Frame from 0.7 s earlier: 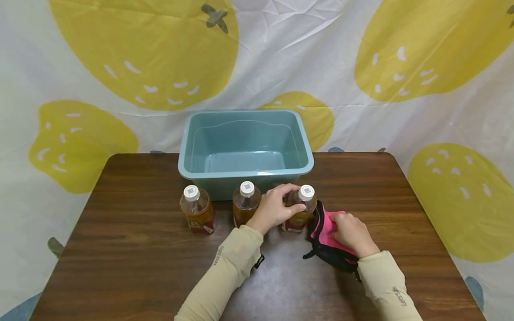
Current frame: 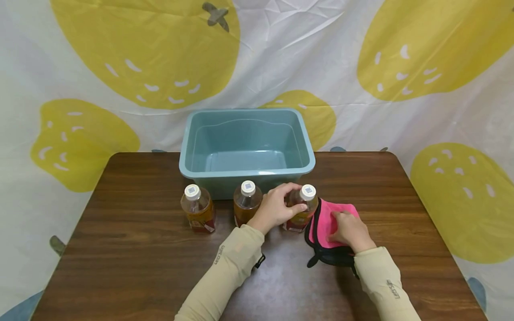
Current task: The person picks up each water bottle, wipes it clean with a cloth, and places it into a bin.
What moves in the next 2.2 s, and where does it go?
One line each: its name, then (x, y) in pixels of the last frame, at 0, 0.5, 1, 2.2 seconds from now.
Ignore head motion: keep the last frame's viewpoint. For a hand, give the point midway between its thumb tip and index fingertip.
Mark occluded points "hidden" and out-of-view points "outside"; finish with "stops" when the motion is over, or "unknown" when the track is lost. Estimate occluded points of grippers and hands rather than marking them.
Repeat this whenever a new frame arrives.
right hand: (328, 222) (328, 216) (320, 173) (303, 170)

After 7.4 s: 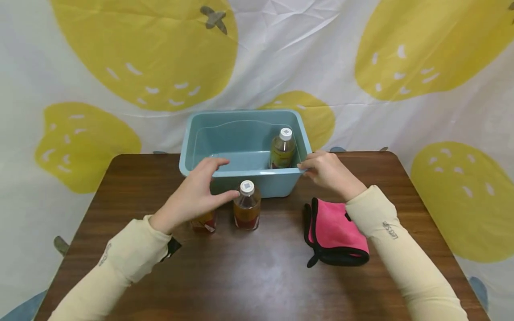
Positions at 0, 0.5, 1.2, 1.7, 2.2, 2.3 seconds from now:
left hand: (238, 175) (248, 194) (253, 195) stops
right hand: (302, 170) (302, 170) (302, 170) (305, 174) (327, 202) (330, 210)

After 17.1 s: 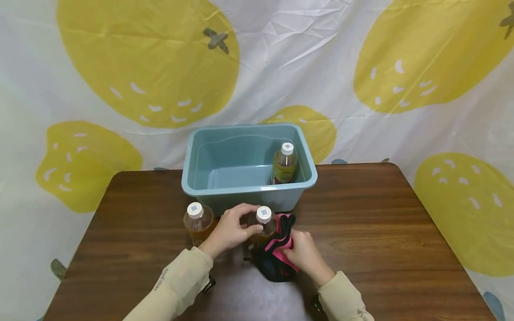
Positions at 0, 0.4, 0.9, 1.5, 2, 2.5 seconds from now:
pink cloth with black trim: (276, 251) (276, 254) (276, 234) (277, 237) (274, 255) (275, 254)
right hand: (284, 240) (284, 243) (279, 226) (283, 230) (283, 247) (283, 246)

